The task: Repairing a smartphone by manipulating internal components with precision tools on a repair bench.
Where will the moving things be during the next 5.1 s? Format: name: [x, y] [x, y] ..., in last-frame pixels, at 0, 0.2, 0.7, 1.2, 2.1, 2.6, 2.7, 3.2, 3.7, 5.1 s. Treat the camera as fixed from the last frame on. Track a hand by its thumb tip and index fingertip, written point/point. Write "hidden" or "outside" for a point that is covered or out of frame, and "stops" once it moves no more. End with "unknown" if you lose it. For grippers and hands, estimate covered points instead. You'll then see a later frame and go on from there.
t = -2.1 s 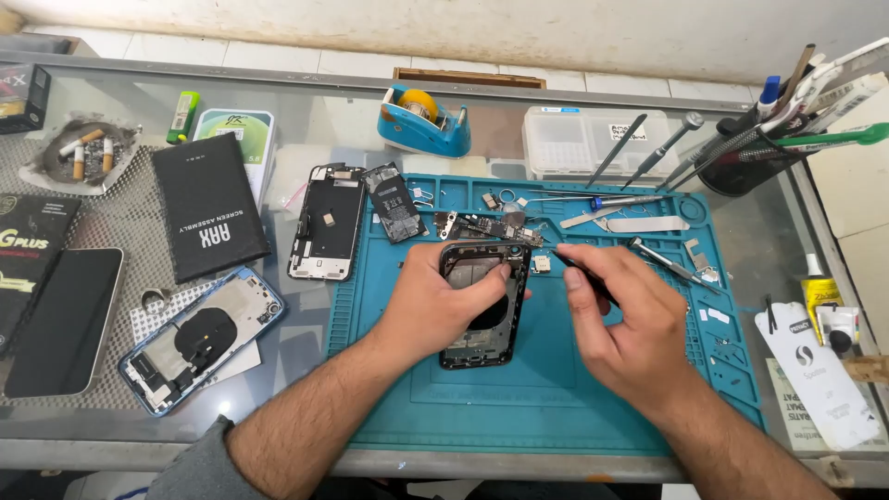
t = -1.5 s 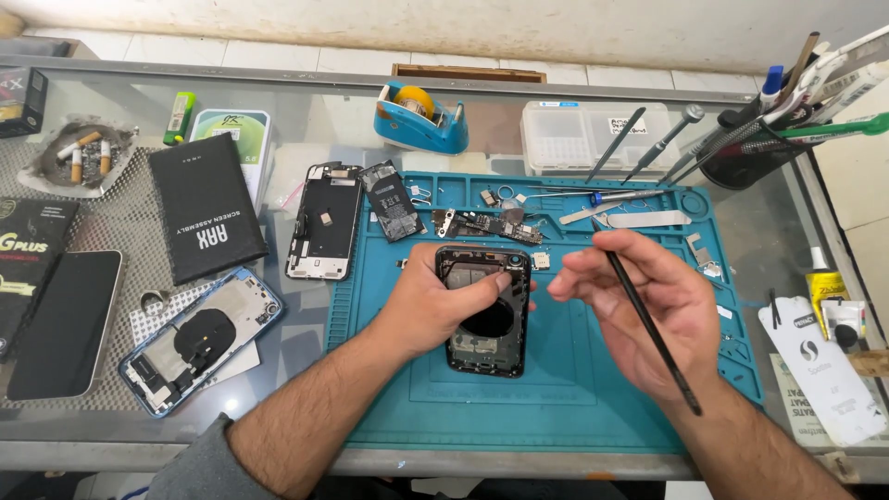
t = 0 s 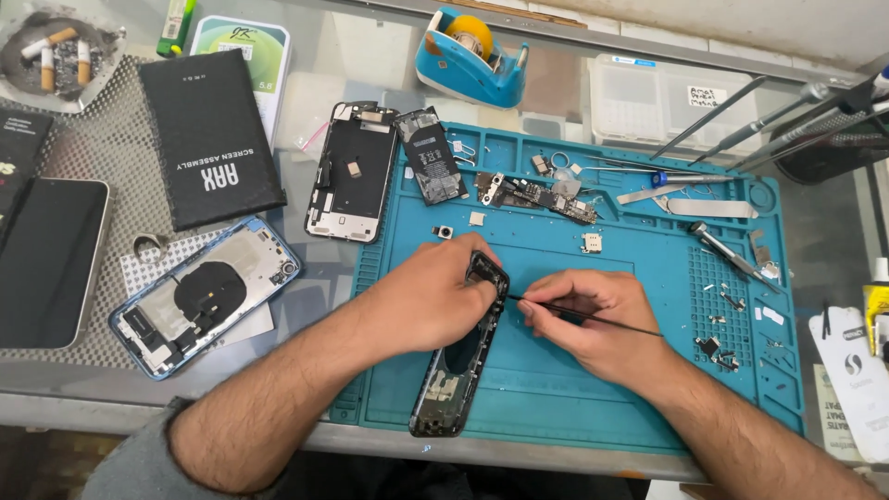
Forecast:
black phone rear housing: [460, 347] [459, 347] [457, 347] [457, 347] [524, 326] [522, 337] [522, 340] [526, 354] [524, 365] [559, 346]
black tweezers: [586, 317] [583, 318] [581, 320] [578, 326] [633, 330] [633, 352] [633, 353] [637, 358] [639, 359] [647, 309]
left hand: [479, 288]/[491, 275] [479, 288]/[488, 273] [481, 286]/[489, 270] [482, 284]/[490, 270] [538, 289]/[540, 261] [551, 312]/[543, 272] [550, 314]/[542, 276] [554, 307]/[546, 274] [552, 299]/[536, 266] [507, 286]/[551, 218]
right hand: [522, 312]/[525, 302] [520, 314]/[521, 303] [519, 314]/[520, 305] [514, 317]/[518, 310] [569, 313]/[575, 274] [561, 348]/[567, 301] [563, 352]/[567, 302] [566, 382]/[586, 298] [575, 377]/[586, 293] [585, 284]/[567, 248]

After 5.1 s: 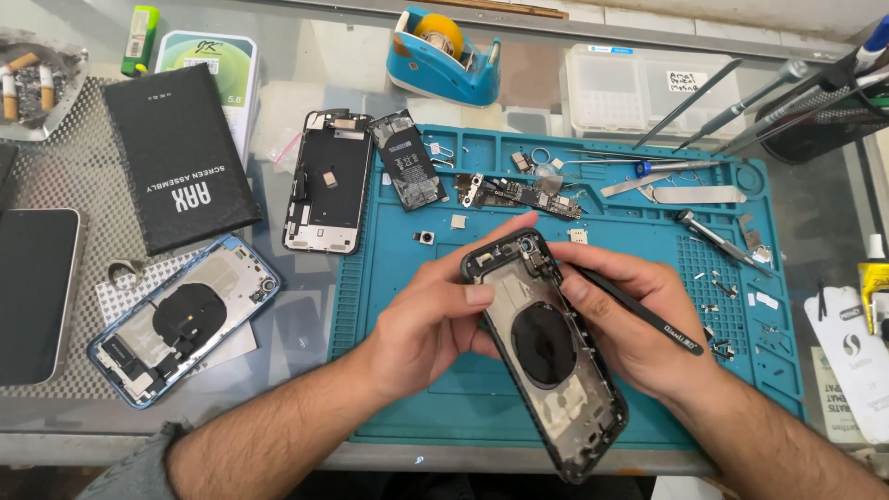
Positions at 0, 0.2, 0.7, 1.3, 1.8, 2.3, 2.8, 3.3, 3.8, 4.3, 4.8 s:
black phone rear housing: [545, 350] [563, 353] [565, 357] [558, 369] [562, 376] [562, 376] [559, 376] [508, 353] [475, 315] stops
black tweezers: [633, 306] [639, 300] [638, 304] [627, 323] [628, 327] [628, 329] [628, 330] [618, 324] [677, 291] [656, 285] [630, 312]
left hand: [484, 294]/[529, 218] [499, 299]/[532, 221] [502, 292]/[534, 227] [524, 337]/[543, 241] [536, 374]/[548, 249] [536, 372]/[548, 250] [535, 369]/[550, 248] [485, 299]/[543, 231] [463, 251]/[533, 214] [481, 238]/[549, 229] [458, 239]/[533, 219]
right hand: [570, 283]/[550, 246] [575, 280]/[548, 249] [572, 288]/[545, 254] [564, 316]/[554, 266] [564, 321]/[555, 275] [566, 321]/[558, 273] [564, 321]/[559, 273] [555, 317]/[552, 267] [635, 268]/[609, 213] [588, 275]/[568, 268] [560, 290]/[556, 273]

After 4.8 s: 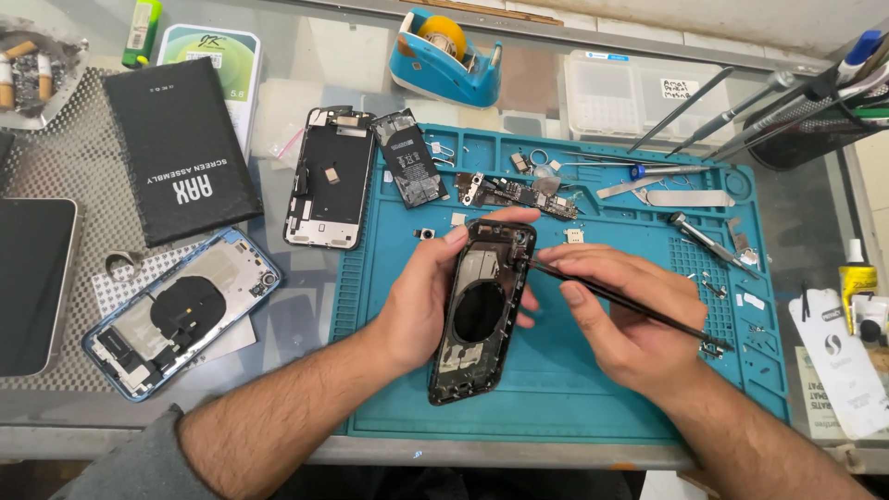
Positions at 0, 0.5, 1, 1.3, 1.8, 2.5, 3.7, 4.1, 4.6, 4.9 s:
black phone rear housing: [481, 311] [493, 331] [493, 332] [493, 332] [484, 317] [516, 315] stops
black tweezers: [631, 306] [589, 335] [586, 340] [586, 340] [622, 310] [618, 301] [579, 330] [575, 329] [583, 332] [583, 324]
left hand: [465, 233]/[536, 216] [447, 227]/[505, 241] [442, 229]/[504, 239] [443, 233]/[503, 241] [445, 220]/[497, 225] [470, 223]/[525, 204] [480, 235]/[533, 210] [483, 240]/[536, 214] [485, 245]/[544, 223] [482, 244]/[539, 224]
right hand: [563, 284]/[559, 268] [526, 299]/[526, 286] [525, 302]/[523, 287] [526, 300]/[523, 288] [563, 282]/[562, 275] [618, 286]/[603, 259] [557, 288]/[538, 268] stops

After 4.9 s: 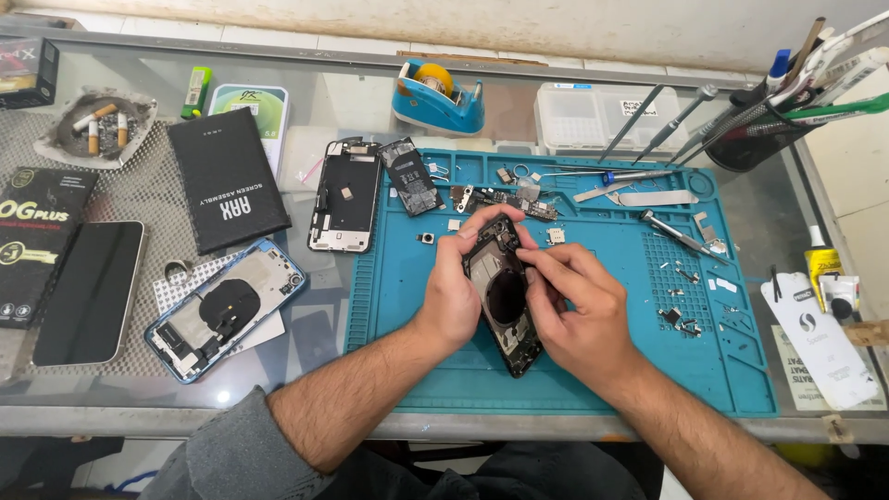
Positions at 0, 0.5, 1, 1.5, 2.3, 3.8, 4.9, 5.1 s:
black phone rear housing: [503, 294] [504, 295] [505, 295] [506, 294] [503, 294] [499, 305] [524, 312] [522, 312]
black tweezers: [561, 296] [558, 286] [555, 286] [557, 286] [555, 287] [567, 294] [619, 278] [621, 273]
left hand: [473, 234]/[520, 217] [475, 236]/[521, 220] [477, 240]/[522, 219] [478, 240]/[523, 220] [475, 237]/[519, 218] [462, 240]/[559, 231] [445, 193]/[518, 220] [439, 193]/[515, 220]
right hand: [537, 267]/[519, 254] [535, 266]/[519, 252] [531, 265]/[516, 250] [531, 265]/[520, 248] [534, 265]/[519, 249] [570, 301]/[571, 282] [559, 290]/[552, 259] [562, 294]/[551, 257]

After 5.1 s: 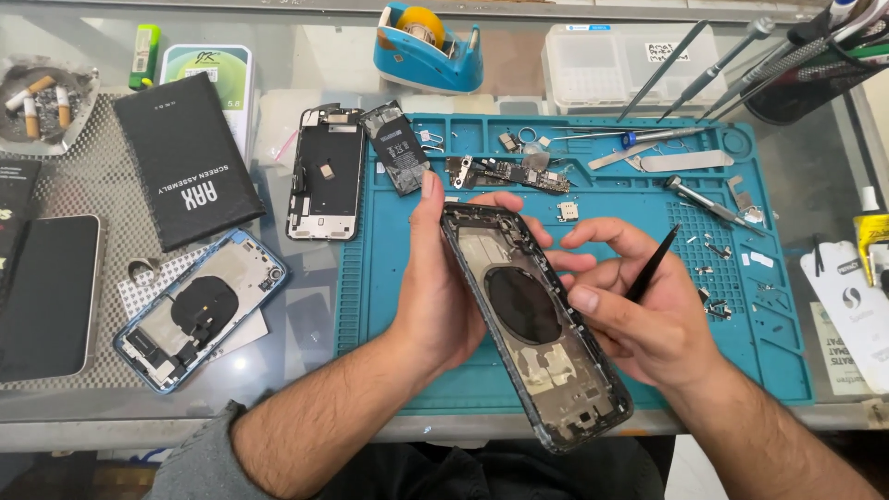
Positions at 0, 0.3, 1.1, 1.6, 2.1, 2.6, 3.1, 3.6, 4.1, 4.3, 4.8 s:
black phone rear housing: [531, 317] [530, 314] [528, 310] [530, 316] [524, 295] [528, 303] [528, 303] [527, 304] stops
black tweezers: [650, 268] [656, 265] [656, 264] [625, 294] [575, 277] [574, 291] [576, 296] [576, 298] [574, 299] stops
left hand: [427, 178]/[522, 208] [429, 178]/[522, 212] [433, 178]/[527, 211] [500, 224]/[541, 200] [499, 221]/[532, 191] [485, 224]/[525, 201] stops
right hand: [578, 293]/[565, 248] [582, 294]/[573, 250] [582, 293]/[572, 254] [546, 283]/[552, 254] [555, 272]/[551, 243] [540, 260]/[539, 244] [540, 261]/[531, 246] stops

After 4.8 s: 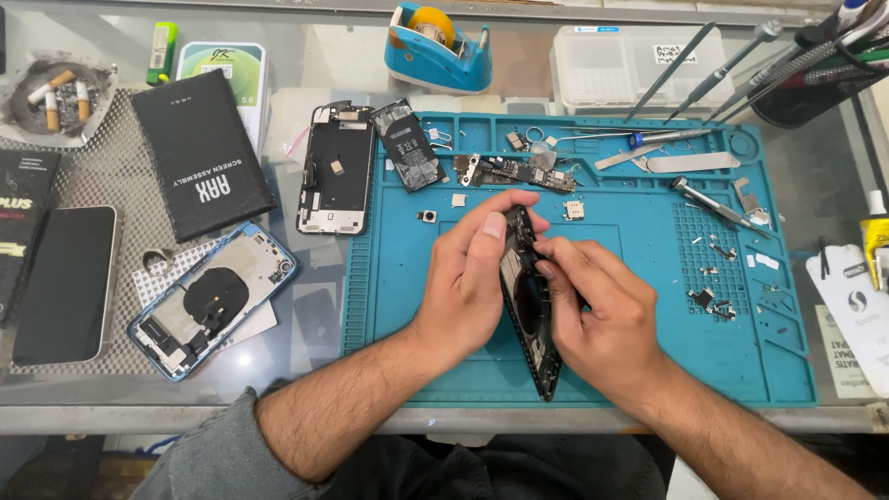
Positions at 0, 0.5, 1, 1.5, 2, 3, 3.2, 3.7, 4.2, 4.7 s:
black phone rear housing: [529, 301] [534, 294] [525, 289] [542, 271] [531, 304] [540, 248] [545, 229] [520, 197] [522, 199] [533, 227]
black tweezers: [579, 299] [576, 284] [587, 274] hidden hidden hidden [687, 147] stops
thin flat metal pry tool: [628, 156] [628, 156] [628, 156] [628, 156] [628, 156] [711, 110] [734, 98] [643, 175] [606, 230] [526, 272]
left hand: [488, 217]/[534, 200] [503, 224]/[532, 200] [489, 232]/[538, 193] [489, 220]/[537, 191] [563, 234]/[574, 302] [539, 217]/[569, 219] [522, 187]/[583, 213] [470, 155]/[561, 175] [472, 154]/[561, 181] [492, 167]/[555, 201]
right hand: [546, 256]/[535, 242] [546, 252]/[541, 241] [563, 255]/[560, 243] [528, 335]/[554, 223] [548, 362]/[551, 248] [623, 144]/[613, 128] [792, 55]/[804, 52] [702, 204]/[694, 172] [632, 245]/[604, 248] [565, 287]/[526, 259]

